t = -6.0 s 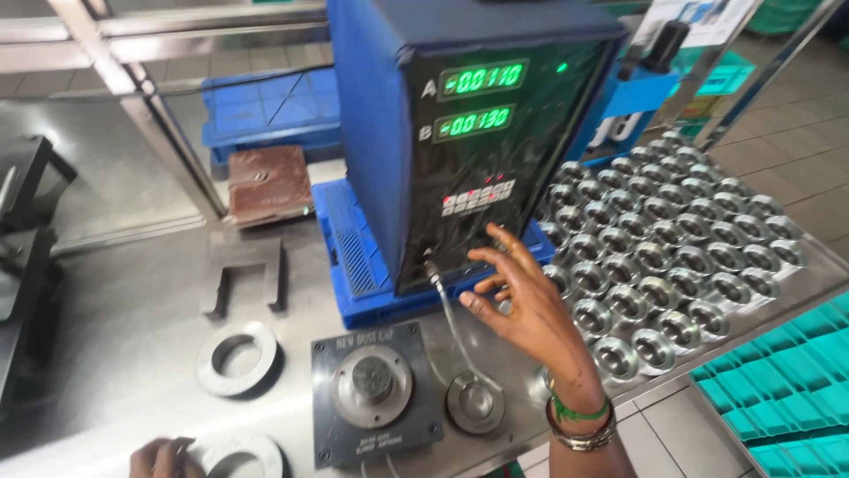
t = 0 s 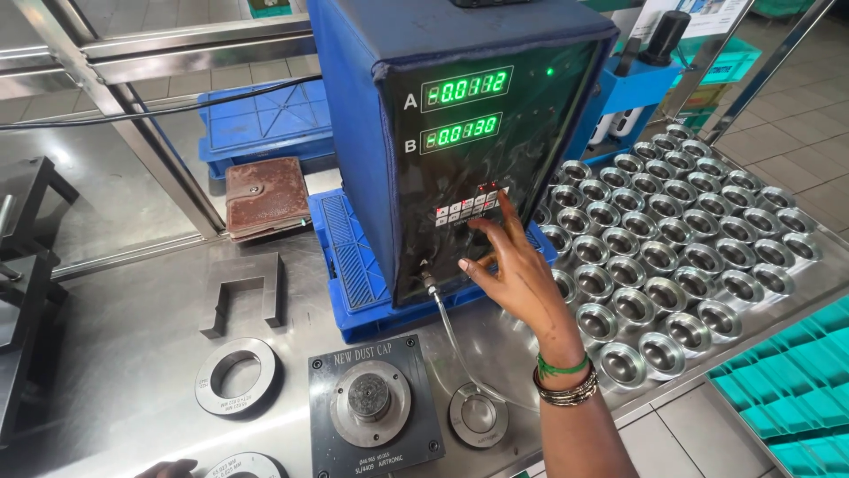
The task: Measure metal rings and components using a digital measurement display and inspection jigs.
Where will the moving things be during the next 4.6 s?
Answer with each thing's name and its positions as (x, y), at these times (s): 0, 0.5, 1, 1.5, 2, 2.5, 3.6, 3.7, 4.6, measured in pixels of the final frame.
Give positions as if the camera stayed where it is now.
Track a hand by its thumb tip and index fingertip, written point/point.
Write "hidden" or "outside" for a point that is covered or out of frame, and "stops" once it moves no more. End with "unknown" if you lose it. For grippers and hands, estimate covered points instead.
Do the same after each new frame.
right hand: (463, 263)/(471, 227) (468, 263)/(478, 224) (470, 273)/(478, 235) (463, 284)/(470, 246) (451, 295)/(458, 255) (466, 273)/(479, 230) (460, 265)/(472, 225) (459, 270)/(472, 232) (461, 275)/(471, 237)

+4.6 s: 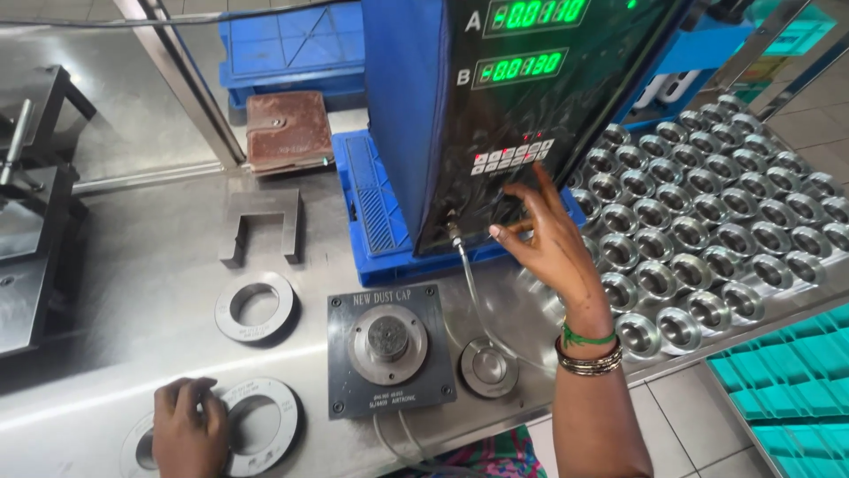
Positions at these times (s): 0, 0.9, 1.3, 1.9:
left hand: (209, 396)/(210, 384) (254, 413)/(235, 384) (258, 411)/(241, 386) (254, 406)/(236, 381)
right hand: (493, 228)/(508, 189) (449, 265)/(455, 220) (447, 261)/(453, 214) (491, 228)/(506, 187)

